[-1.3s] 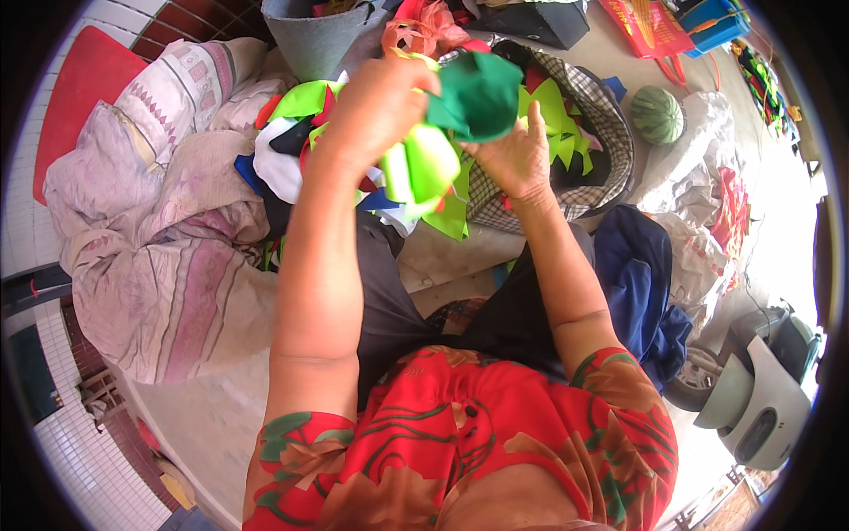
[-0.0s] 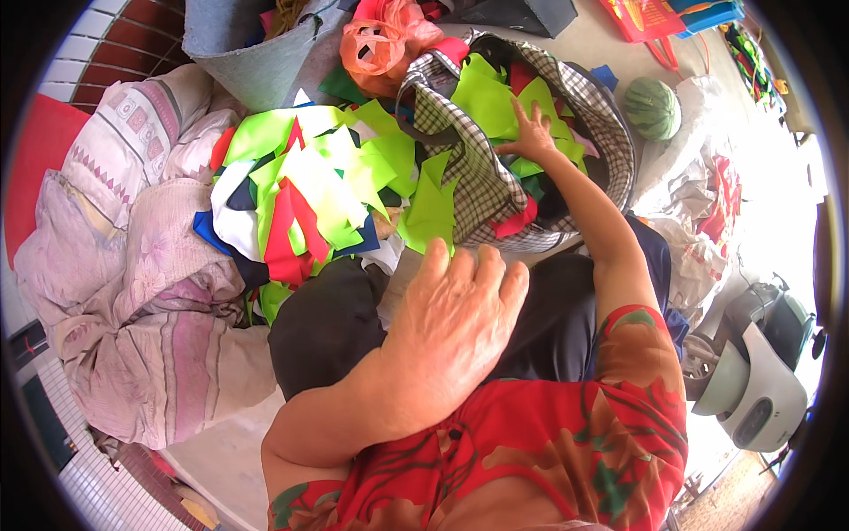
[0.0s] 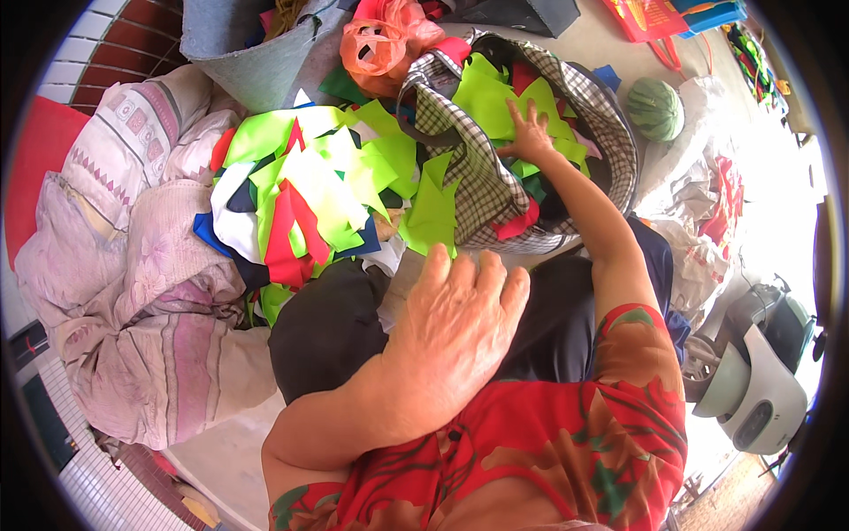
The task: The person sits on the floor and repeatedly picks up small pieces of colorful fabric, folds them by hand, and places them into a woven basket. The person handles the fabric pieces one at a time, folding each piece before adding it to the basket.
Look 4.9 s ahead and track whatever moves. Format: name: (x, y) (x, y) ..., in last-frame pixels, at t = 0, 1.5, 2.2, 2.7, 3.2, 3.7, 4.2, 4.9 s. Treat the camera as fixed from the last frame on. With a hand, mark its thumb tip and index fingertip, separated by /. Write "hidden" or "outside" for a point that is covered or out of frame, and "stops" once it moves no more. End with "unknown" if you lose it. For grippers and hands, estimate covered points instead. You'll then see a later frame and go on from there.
lime and red fabric scraps: (511, 106) (557, 140) (578, 190) (553, 200) (532, 161) (519, 180) (536, 172) (516, 179)
left hand: (492, 323)/(508, 269) (491, 241)/(490, 201) (558, 235)/(530, 138) (546, 245)/(523, 184) (519, 175)/(493, 138) (544, 164)/(534, 134) (481, 112)/(482, 100) (513, 131)/(512, 105)
right hand: (497, 154)/(508, 100) (596, 150)/(599, 136) (601, 181)/(583, 143) (571, 188)/(558, 139) (598, 140)/(612, 116) (532, 196)/(536, 132) (618, 144)/(590, 115) (540, 176)/(528, 121)

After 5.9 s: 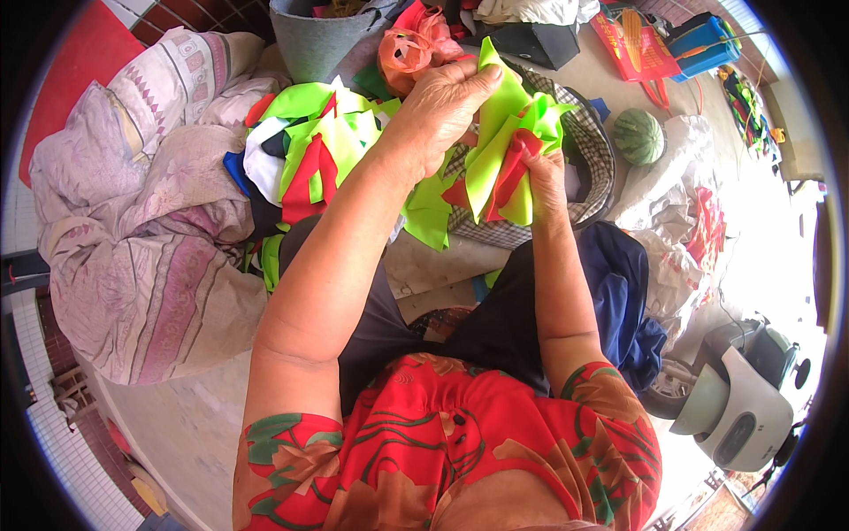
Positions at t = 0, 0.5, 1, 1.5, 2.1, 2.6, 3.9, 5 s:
lime and red fabric scraps: (508, 146) (537, 148) (541, 155) (546, 152) (514, 147) (502, 148) (299, 142) (299, 142)
left hand: (499, 63)/(508, 77) (514, 70)/(512, 106) (515, 155)/(509, 130) (513, 177)/(502, 162) (519, 143)/(498, 127) (489, 113)/(501, 101) (489, 123)/(472, 103) (463, 86)/(459, 67)
right hand: (517, 138)/(524, 98) (556, 127)/(536, 113) (552, 132)/(530, 113) (546, 134)/(536, 113) (516, 134)/(529, 113) (549, 126)/(521, 104) (519, 128)/(509, 99) (524, 126)/(533, 105)

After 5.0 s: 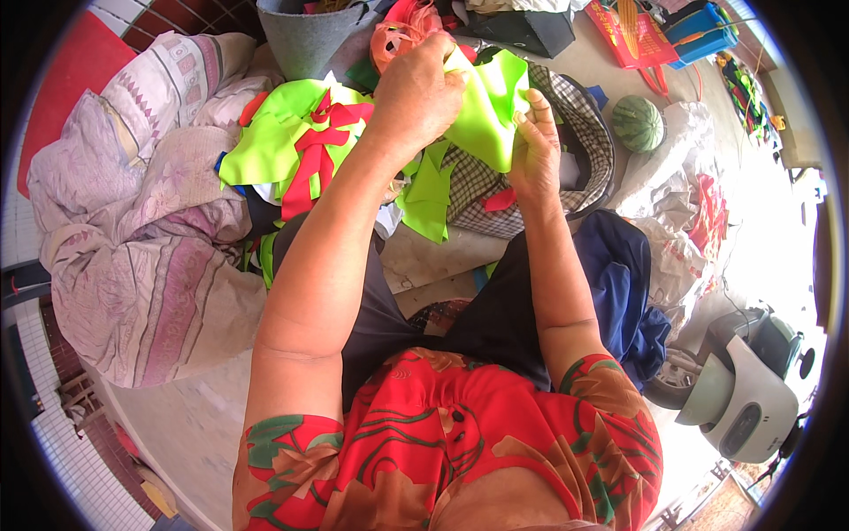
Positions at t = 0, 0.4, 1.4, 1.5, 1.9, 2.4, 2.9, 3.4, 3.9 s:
lime green fabric piece: (486, 109) (450, 133) (453, 83) (462, 85) (456, 81) (441, 63) (455, 134) (450, 155) (457, 133)
pale pink and lime fabric pieces: hidden hidden (534, 131) (534, 131) (536, 130) (540, 100) (539, 91) (523, 94) (553, 91)
left hand: (454, 74)/(449, 56) (438, 78)/(459, 62) (444, 28)/(438, 34) (447, 16)/(441, 28) (444, 11)/(443, 25) (420, 15)/(424, 10) (459, 60)/(468, 56) (502, 96)/(488, 93) (499, 65)/(481, 81)
right hand: (520, 114)/(528, 93) (534, 112)/(541, 100) (532, 120)/(534, 111) (531, 137)/(540, 124) (514, 166)/(534, 154) (568, 109)/(563, 104) (595, 104)/(572, 80) (574, 97)/(559, 78) (514, 116)/(526, 95)

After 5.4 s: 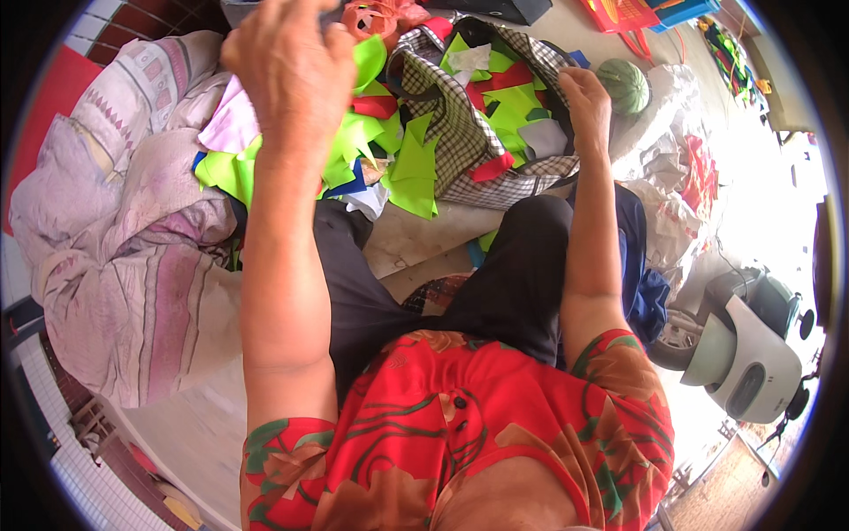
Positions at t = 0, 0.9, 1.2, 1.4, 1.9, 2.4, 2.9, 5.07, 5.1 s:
large lime and red fabric bunch: (515, 117) (506, 127) (517, 119) (541, 97) (560, 59) (514, 41) (485, 57) (410, 34) (412, 33)
left hand: (338, 25)/(334, 1) (473, 210)/(475, 178) (479, 198)/(476, 170) (477, 181)/(473, 154) (481, 151)/(472, 122) (546, 69)/(546, 54) (508, 52)/(514, 39) outside outside
right hand: (563, 76)/(562, 73) (515, 147)/(512, 135) (537, 115)/(546, 103) (551, 94)/(555, 85) (596, 74)/(584, 69) (478, 120)/(494, 83) (558, 84)/(560, 50) (523, 89)/(527, 85) (517, 96)/(526, 88)

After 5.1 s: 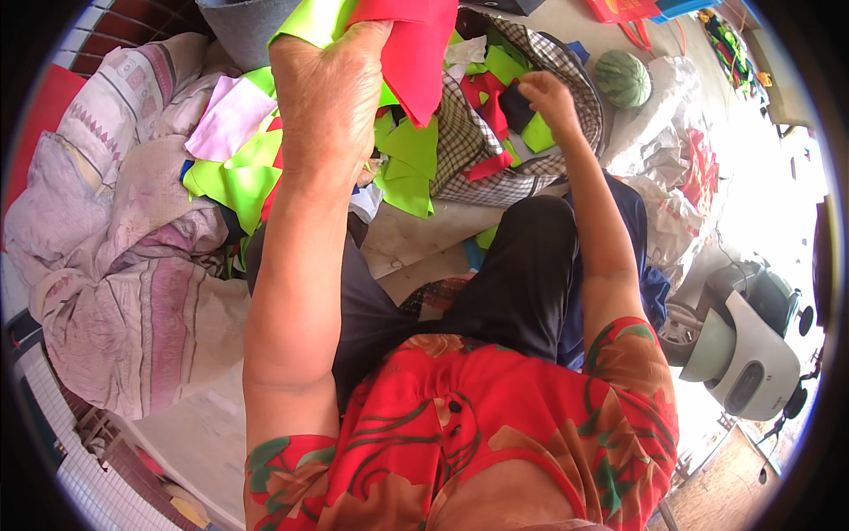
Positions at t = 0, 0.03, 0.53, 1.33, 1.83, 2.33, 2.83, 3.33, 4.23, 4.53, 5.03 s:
large lime and red fabric bunch: (391, 40) (394, 39) (370, 33) (405, 38) (431, 40) (440, 47) (390, 58) (225, 113) (340, 94) (362, 93) (322, 76)
navy, red and lime fabric bunch: (517, 112) (517, 112) (522, 115) (537, 61) (529, 71) (498, 39) (391, 44) (224, 102) (337, 80) (360, 73) (322, 61)
left hand: outside outside (369, 16)/outside (406, 20)/outside (440, 45)/(460, 33) (479, 30)/(468, 16) outside (217, 74)/(211, 65) (308, 19)/(325, 26) (346, 21)/(355, 25) (302, 14)/(310, 13)
right hand: (520, 84)/(524, 80) (513, 92)/(523, 83) (505, 136)/(505, 121) (576, 78)/(574, 59) (553, 83)/(548, 52) (434, 126)/(494, 41) (579, 74)/(569, 53) (593, 77)/(601, 73) (495, 74)/(482, 65) (442, 96)/(449, 76) (544, 66)/(501, 47)

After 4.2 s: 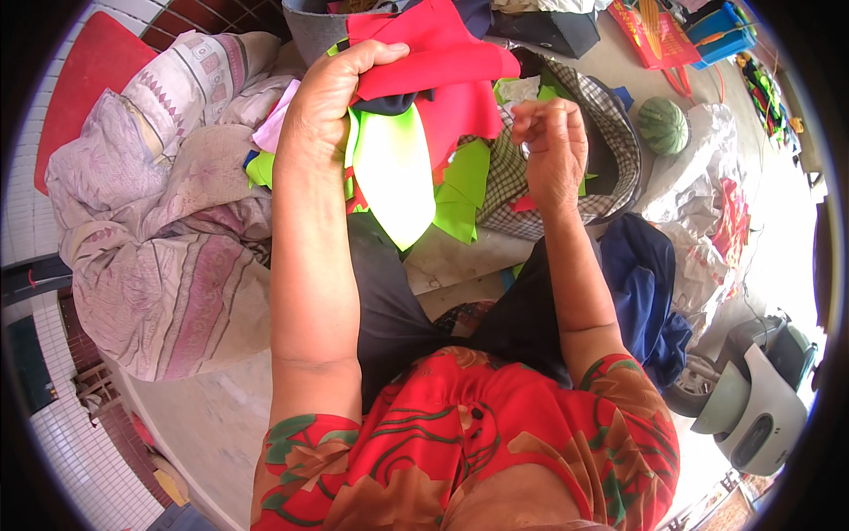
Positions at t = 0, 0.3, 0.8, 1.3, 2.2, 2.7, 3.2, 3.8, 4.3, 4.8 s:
large lime and red fabric bunch: (418, 113) (433, 116) (402, 94) (479, 100) (344, 110) (365, 140) stops
navy, red and lime fabric bunch: (418, 100) (437, 98) (405, 81) (485, 96) (344, 110) (365, 140) hidden hidden hidden hidden
left hand: (401, 43)/(411, 51) (432, 51)/(437, 55) (394, 37)/(397, 37) (493, 88)/(488, 70) (353, 86)/(329, 63) (303, 81)/(279, 71) (719, 453)/(759, 413) unknown
right hand: (548, 113)/(537, 104) (501, 128)/(508, 111) (590, 109)/(554, 89) (541, 120)/(533, 127) (568, 268)/(585, 244) (560, 270)/(583, 245) stops

